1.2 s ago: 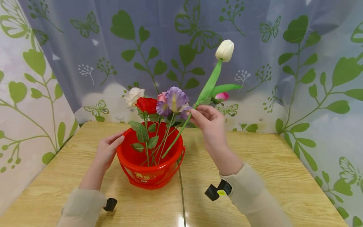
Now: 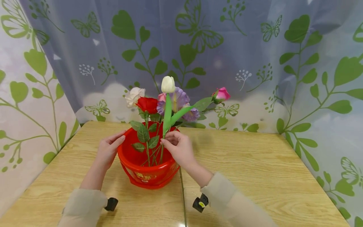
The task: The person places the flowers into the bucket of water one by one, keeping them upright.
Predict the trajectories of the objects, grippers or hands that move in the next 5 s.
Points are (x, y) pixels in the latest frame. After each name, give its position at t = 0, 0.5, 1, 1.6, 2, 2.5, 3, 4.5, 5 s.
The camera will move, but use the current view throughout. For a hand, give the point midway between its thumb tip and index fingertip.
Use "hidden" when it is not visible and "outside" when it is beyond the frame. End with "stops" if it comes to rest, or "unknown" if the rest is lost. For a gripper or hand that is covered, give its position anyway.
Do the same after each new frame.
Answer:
white tulip with green leaves: (166, 125) (161, 127) (156, 129) (138, 132) stops
right hand: (163, 139) (160, 142) (158, 144) (159, 145) (167, 146) (180, 152) (187, 160) (180, 176) (179, 177)

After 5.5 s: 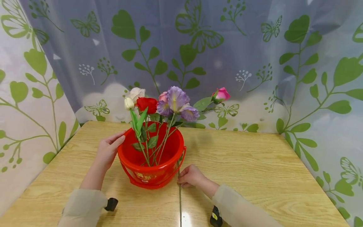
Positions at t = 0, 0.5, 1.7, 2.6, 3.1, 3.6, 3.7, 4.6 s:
red rose with long bare stem: (179, 178) (183, 176) (198, 167) (203, 141) (205, 121) (202, 114) (201, 113) (165, 130)
right hand: (179, 177) (182, 172) (197, 161) (202, 139) (203, 121) (203, 111) (202, 110) (165, 133)

